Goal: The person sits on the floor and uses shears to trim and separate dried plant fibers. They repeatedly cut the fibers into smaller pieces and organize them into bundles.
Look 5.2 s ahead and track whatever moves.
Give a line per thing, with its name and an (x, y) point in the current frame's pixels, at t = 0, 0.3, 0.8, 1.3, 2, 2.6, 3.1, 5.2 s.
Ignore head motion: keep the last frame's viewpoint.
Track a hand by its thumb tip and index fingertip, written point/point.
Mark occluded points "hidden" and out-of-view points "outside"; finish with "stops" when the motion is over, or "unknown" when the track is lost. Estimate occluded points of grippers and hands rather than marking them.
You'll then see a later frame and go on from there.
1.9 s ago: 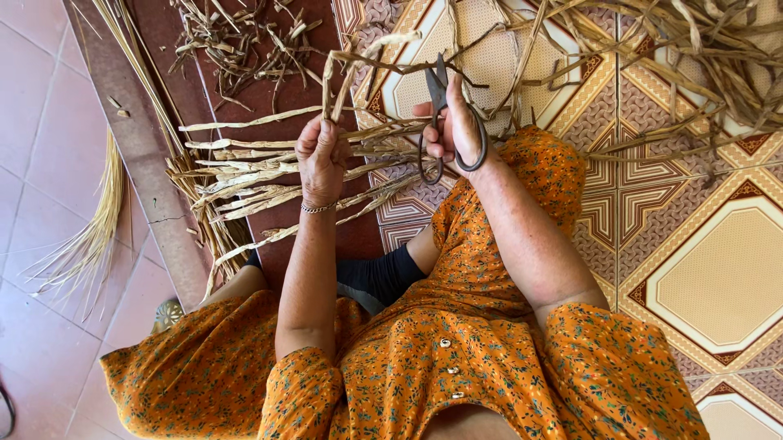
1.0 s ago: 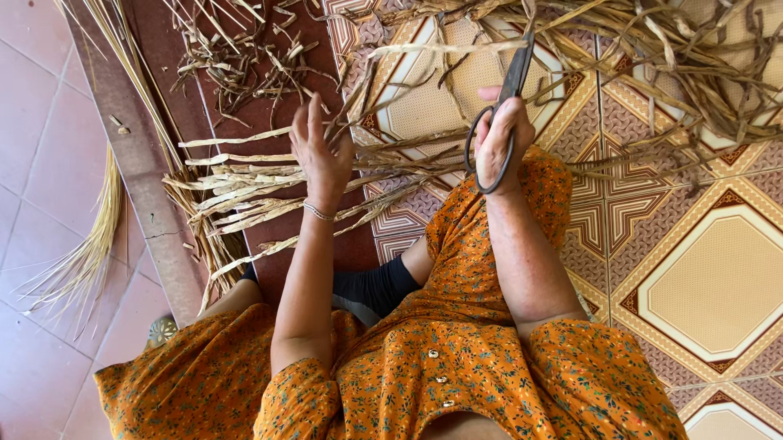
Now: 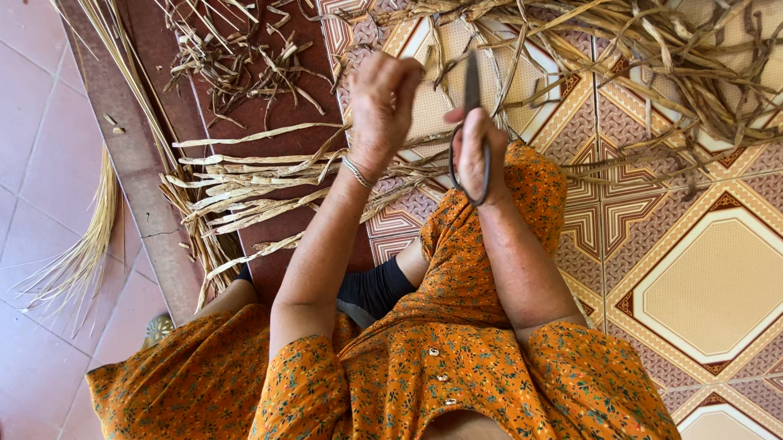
black metal shears: (472, 125) (572, 108) (575, 106) (435, 155) (429, 126) (428, 126) (501, 100) (239, 233)
thin dried fiber strand: hidden hidden (427, 140) (373, 113) (370, 102) (390, 92) (393, 93) hidden
left hand: (417, 56)/(413, 53) (401, 72)/(399, 63) (442, 153)/(440, 152) (353, 82)/(354, 87) (343, 95)/(346, 96) (384, 106)/(385, 102) (401, 125)/(373, 82) (307, 132)/(305, 127)
right hand: (487, 111)/(453, 117) (627, 99)/(562, 76) (628, 100)/(567, 71) (461, 134)/(412, 156) (441, 117)/(409, 114) (431, 118)/(418, 122) (537, 75)/(486, 82) (228, 202)/(228, 162)

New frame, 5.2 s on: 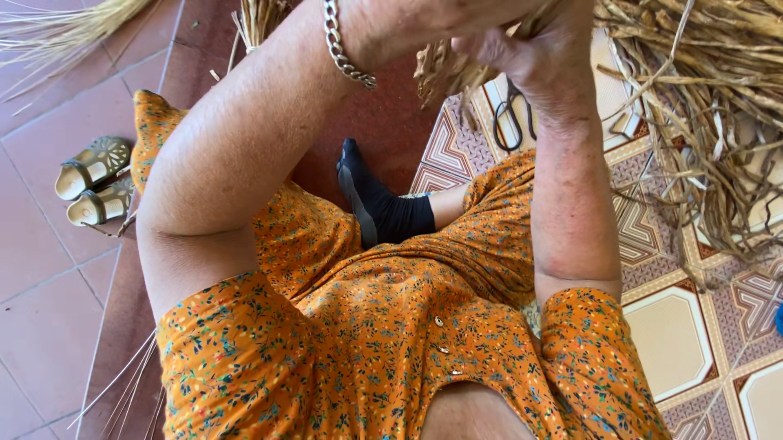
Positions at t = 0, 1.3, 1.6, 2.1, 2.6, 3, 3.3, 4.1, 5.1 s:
large bundle of trimmed dried fibers: (471, 55) (432, 29) (387, 7) (453, 30) (460, 91) (474, 101) (490, 131) (480, 126) (485, 114)
left hand: (506, 32)/(501, 23) (455, 76)/outside outside outside/(399, 3) (423, 80)/(447, 75) (464, 150)/(494, 169) (441, 32)/(466, 73) outside (524, 19)/(524, 16)
right hand: (469, 43)/outside outside (448, 28)/(440, 5) (542, 33)/outside (533, 40)/outside (542, 46)/(553, 18) (519, 105)/(524, 77) (515, 56)/(521, 37) (521, 52)/(528, 20)

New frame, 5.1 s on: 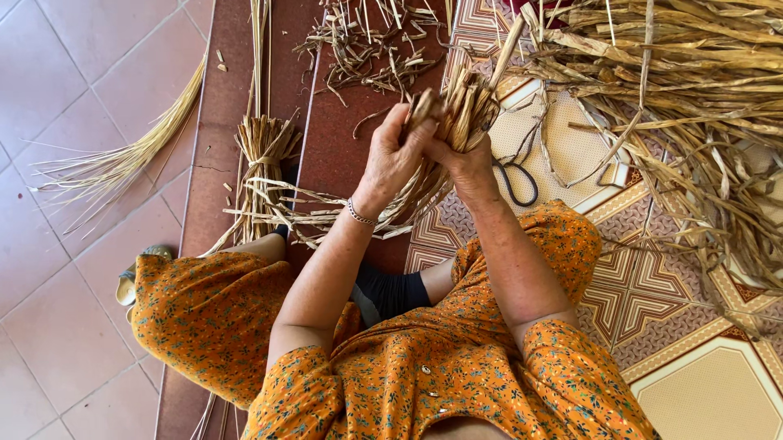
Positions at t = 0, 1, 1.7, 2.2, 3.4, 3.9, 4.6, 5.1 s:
large bundle of trimmed dried fibers: (422, 183) (420, 181) (406, 173) (404, 175) (342, 212) (376, 146) (280, 165) (281, 171)
left hand: (426, 118)/(428, 116) (443, 135)/(433, 92) (402, 108)/(399, 90) (398, 109)/(394, 90) (434, 143)/(435, 133) (354, 116)/(352, 104) (282, 203)/(275, 199) (287, 160)/(282, 158)
right hand: (431, 138)/(433, 117) (415, 170)/(428, 121) (427, 147)/(422, 140) (426, 139)/(427, 135) (382, 127)/(381, 78) (350, 175)/(343, 132) (375, 184)/(382, 178) (392, 180)/(393, 177)

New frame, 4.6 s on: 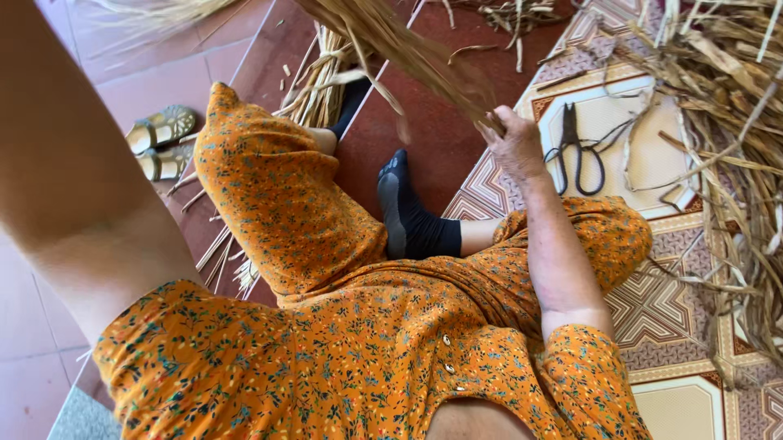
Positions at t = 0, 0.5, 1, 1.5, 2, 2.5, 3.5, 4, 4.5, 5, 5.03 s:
large bundle of trimmed dried fibers: (398, 46) (392, 39) (387, 32) (423, 53) (472, 62) (476, 57) (459, 22) stops
small bunch of long dried stalks: hidden hidden hidden hidden hidden hidden (679, 157) (628, 159) (537, 74) (500, 90) (502, 89)
left hand: (403, 87)/(400, 78) (403, 46)/(400, 40) (462, 99)/(463, 91) (483, 138)/(496, 119) (506, 153)/(544, 95) (520, 141)/(541, 112) (590, 144)/(590, 161) (609, 65)/(631, 71) outside outside outside
right hand: (479, 120)/(488, 119) (494, 125)/(496, 124) (504, 127)/(507, 119) (589, 161)/(598, 162) (697, 193)/(714, 182) (686, 183)/(683, 190) (667, 208)/(654, 214) (639, 203)/(632, 200) (557, 165)/(572, 150) (681, 269)/(680, 292) (679, 276)/(684, 297)

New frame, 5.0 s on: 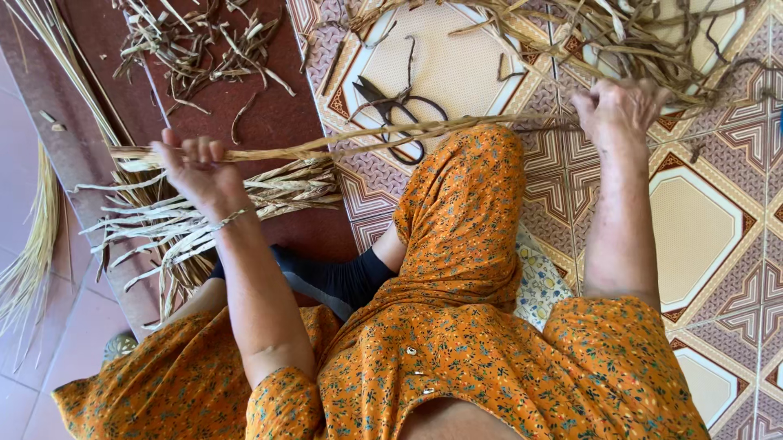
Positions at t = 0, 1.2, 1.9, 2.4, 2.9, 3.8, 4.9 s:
small bunch of long dried stalks: (306, 147) (358, 139) (342, 143) (337, 153) (345, 144) (259, 137) (302, 127)
left hand: (151, 150)/(173, 137) (300, 102)/(314, 75) (277, 106)/(295, 100) (289, 118)/(305, 113) (324, 110)/(324, 92) (87, 206)/(100, 191) (142, 183)/(69, 189)
right hand: (575, 98)/(596, 106) (430, 109)/(421, 96) (437, 10)/(433, 9) outside (316, 70)/(313, 65) (360, 96)/(386, 83) (344, 94)/(358, 95)

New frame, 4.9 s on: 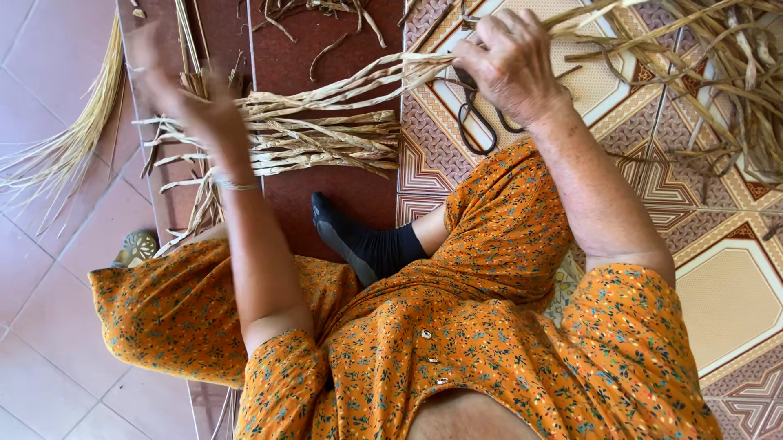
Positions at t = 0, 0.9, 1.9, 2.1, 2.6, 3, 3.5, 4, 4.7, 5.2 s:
black metal shears: (477, 108) (477, 108) (495, 93) (488, 106) (457, 26) (477, 31) (480, 38) (525, 20) (555, 23) (559, 20)
small bunch of long dried stalks: (398, 73) (366, 45) (322, 67) (325, 54) (331, 44) (342, 50) (361, 66) (388, 87) (395, 108) (323, 16)
left hand: (222, 74)/(155, 53) (347, 70)/(354, 65) (327, 96)/(323, 60) (328, 92)/(328, 68) (326, 77)/(334, 71) (335, 82)/(342, 75) (349, 89)/(351, 74) (373, 99)/(372, 84) (375, 110)/(380, 100) (320, 67)/(310, 36)
right hand: (455, 53)/(468, 59) (533, 0)/outside (482, 109)/(492, 78) (477, 117)/(472, 87) (467, 29)/(437, 10) (475, 32)/(455, 20) (467, 48)/(469, 12) (520, 25)/outside (581, 22)/(513, 20) outside/(528, 18)

